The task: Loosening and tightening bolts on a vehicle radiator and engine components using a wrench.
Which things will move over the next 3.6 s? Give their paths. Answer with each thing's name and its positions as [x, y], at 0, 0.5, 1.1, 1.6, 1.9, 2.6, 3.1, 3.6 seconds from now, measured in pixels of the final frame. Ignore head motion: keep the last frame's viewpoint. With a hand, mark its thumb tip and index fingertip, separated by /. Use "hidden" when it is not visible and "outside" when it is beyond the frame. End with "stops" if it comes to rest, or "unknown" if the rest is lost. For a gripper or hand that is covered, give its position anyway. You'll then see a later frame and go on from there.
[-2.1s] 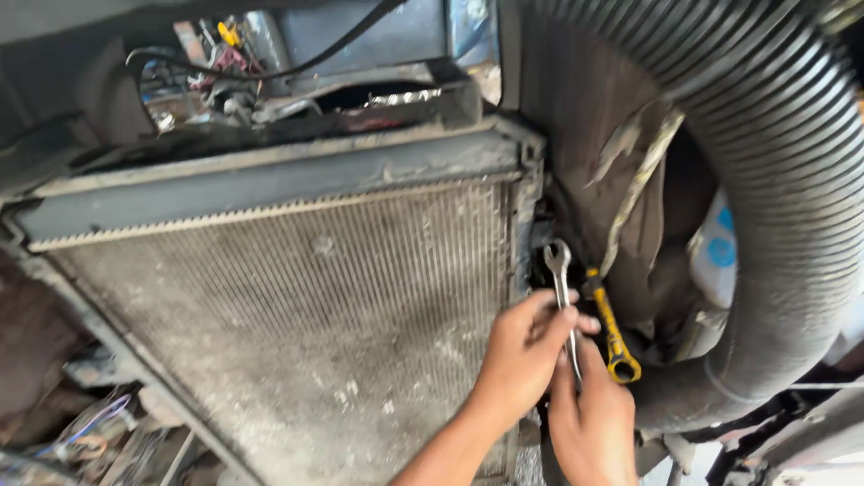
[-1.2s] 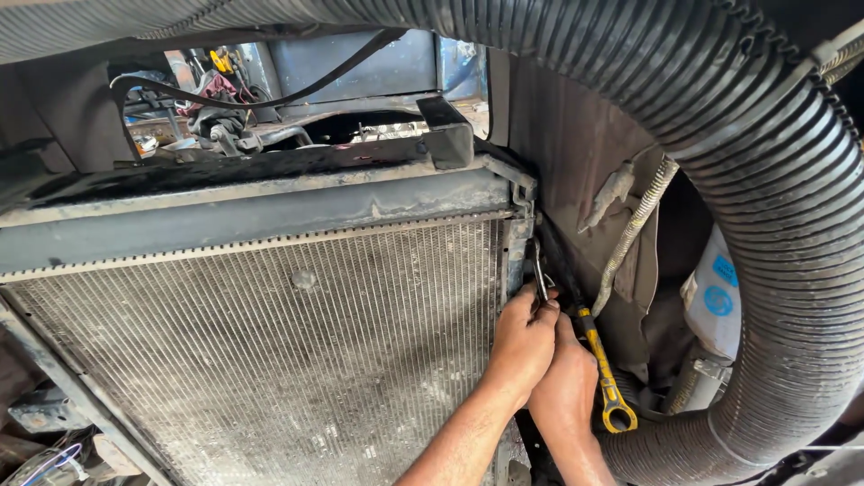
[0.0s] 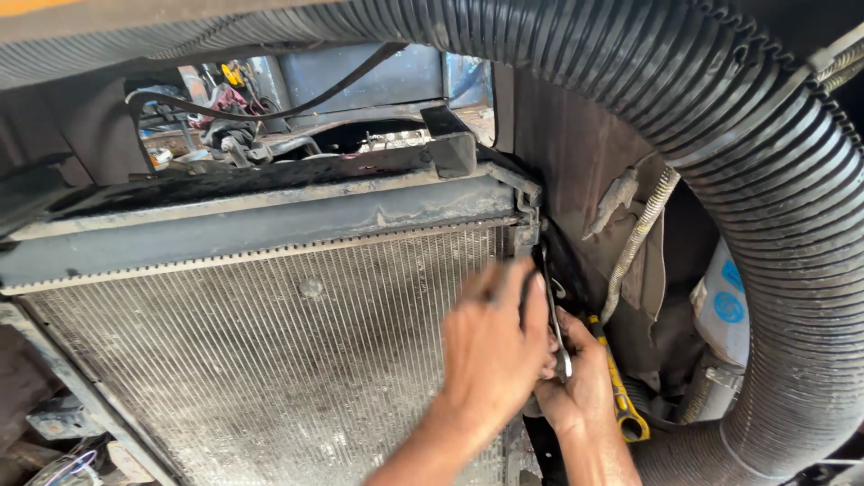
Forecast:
silver open-end wrench: [555, 319] [565, 319] stops
left hand: [535, 283]/[524, 261] [552, 204]/[545, 201] [598, 239]/[586, 222] [599, 242]/[585, 234] [594, 239]/[588, 237] [576, 238]/[580, 240] [572, 242]/[577, 241] [575, 246]/[582, 246]
right hand: [565, 313]/[547, 313] [573, 296]/[576, 292] [575, 288]/[577, 285] [574, 286]/[581, 290] [573, 287]/[578, 289] [571, 285]/[576, 285] stops

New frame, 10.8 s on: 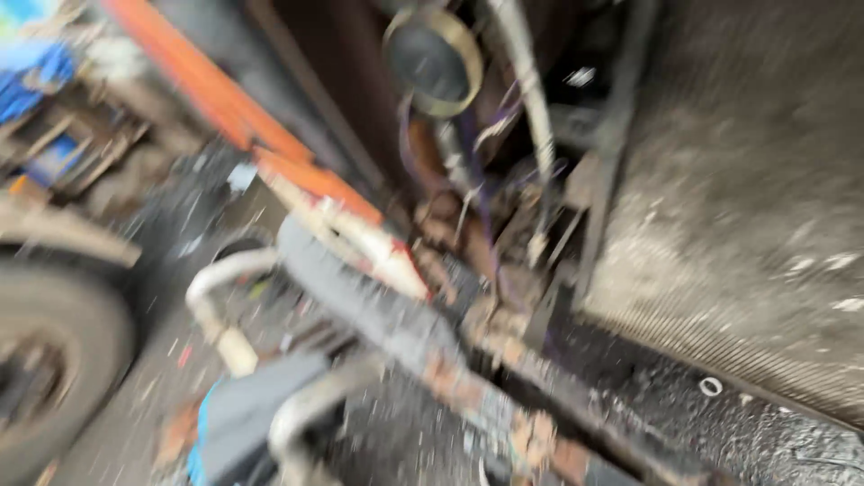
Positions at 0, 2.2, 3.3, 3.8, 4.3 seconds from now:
silver open-end wrench: hidden [578, 317] [490, 189] [477, 168] [478, 172]

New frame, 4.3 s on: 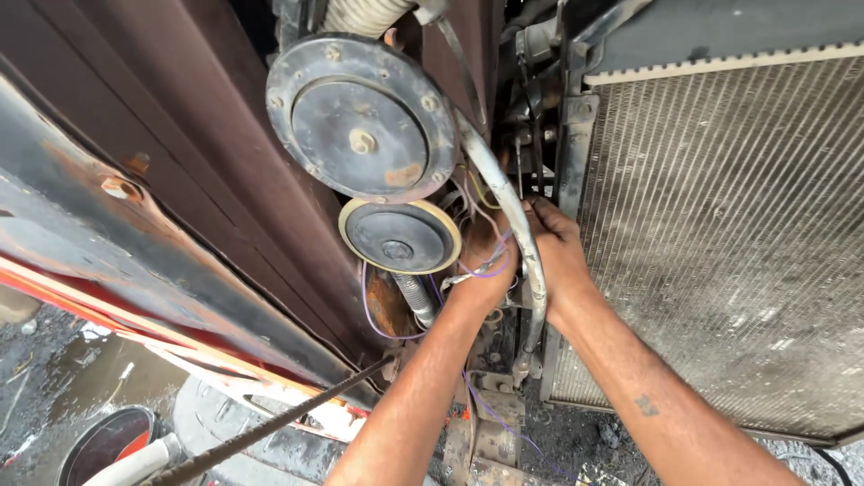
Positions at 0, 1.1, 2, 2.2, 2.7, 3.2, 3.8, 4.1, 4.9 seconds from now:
silver open-end wrench: [521, 196] [529, 241] [536, 203] [535, 222] [530, 219] [556, 185] [535, 216] [543, 229] [552, 196]
left hand: [517, 217]/[518, 194] [519, 185]/[500, 154] [497, 203]/[526, 195] [507, 185]/[538, 147] [508, 178]/[518, 146] [507, 205]/[520, 193] [526, 194]/[522, 158] [522, 200]/[520, 163] [532, 213]/[535, 200]
right hand: [519, 205]/[503, 214] [533, 266]/[519, 263] [534, 191]/[525, 201] [534, 227]/[516, 230] [532, 256]/[519, 275] [563, 173]/[541, 183] [537, 242]/[530, 256] [545, 246]/[522, 271] [545, 184]/[543, 200]

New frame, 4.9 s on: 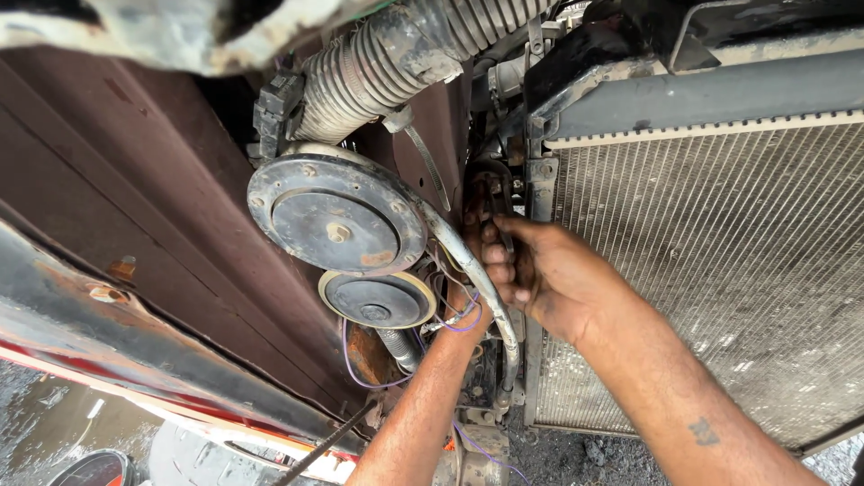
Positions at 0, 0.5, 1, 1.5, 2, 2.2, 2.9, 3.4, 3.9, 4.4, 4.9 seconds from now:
silver open-end wrench: [504, 232] [492, 250] [506, 242] [500, 242] [505, 242] [505, 241] [507, 226] [506, 253] [512, 255] stops
left hand: [493, 244]/[496, 231] [490, 240]/[480, 192] [482, 236]/[494, 225] [496, 246]/[482, 198] [486, 228]/[478, 190] [497, 246]/[478, 206] [478, 226]/[492, 235] [481, 217]/[489, 181] [475, 221]/[489, 193] [473, 224]/[494, 221] [474, 222]/[496, 220]
right hand: [497, 221]/[495, 237] [494, 281]/[490, 309] [508, 240]/[496, 260] [502, 265]/[493, 276] [505, 250]/[492, 282] [506, 249]/[492, 276] [507, 220]/[495, 237] [510, 276]/[506, 294] [511, 268]/[507, 303] [518, 255]/[508, 278] [513, 234]/[502, 247]

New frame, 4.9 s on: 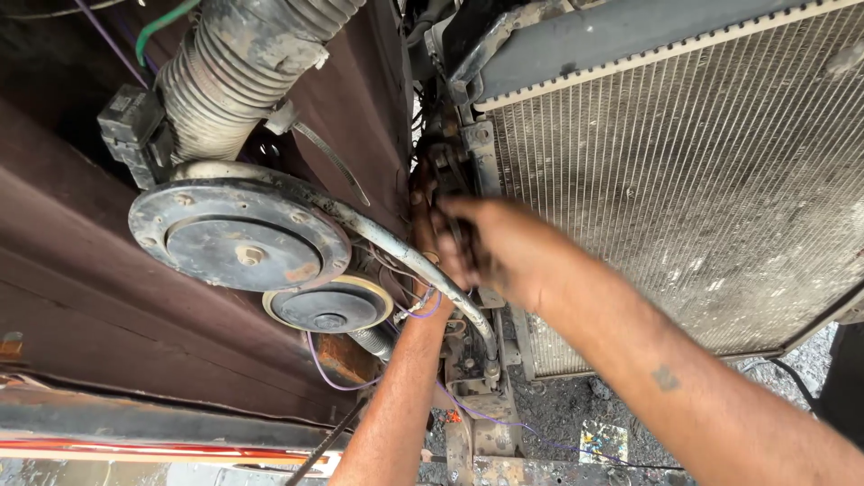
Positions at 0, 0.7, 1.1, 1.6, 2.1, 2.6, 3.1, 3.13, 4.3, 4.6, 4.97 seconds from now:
silver open-end wrench: [456, 227] [469, 227] [455, 234] [466, 242] [452, 229] [460, 240] [452, 212] [452, 215] [601, 472] hidden hidden
left hand: [420, 198]/[445, 191] [417, 196]/[428, 165] [412, 195]/[437, 202] [418, 203]/[429, 163] [413, 205]/[441, 204] [422, 208]/[429, 170] [417, 201]/[447, 218] [416, 200]/[444, 213] [439, 203]/[417, 170] [438, 204]/[416, 171] [429, 206]/[408, 176]
right hand: [452, 204]/[442, 221] [467, 230]/[463, 267] [446, 217]/[443, 241] [469, 260]/[470, 291] [449, 208]/[440, 230] [463, 258]/[465, 287] [451, 205]/[444, 221] [451, 207]/[445, 225] [591, 463]/[593, 464] [567, 455]/[560, 436] outside/[567, 470]

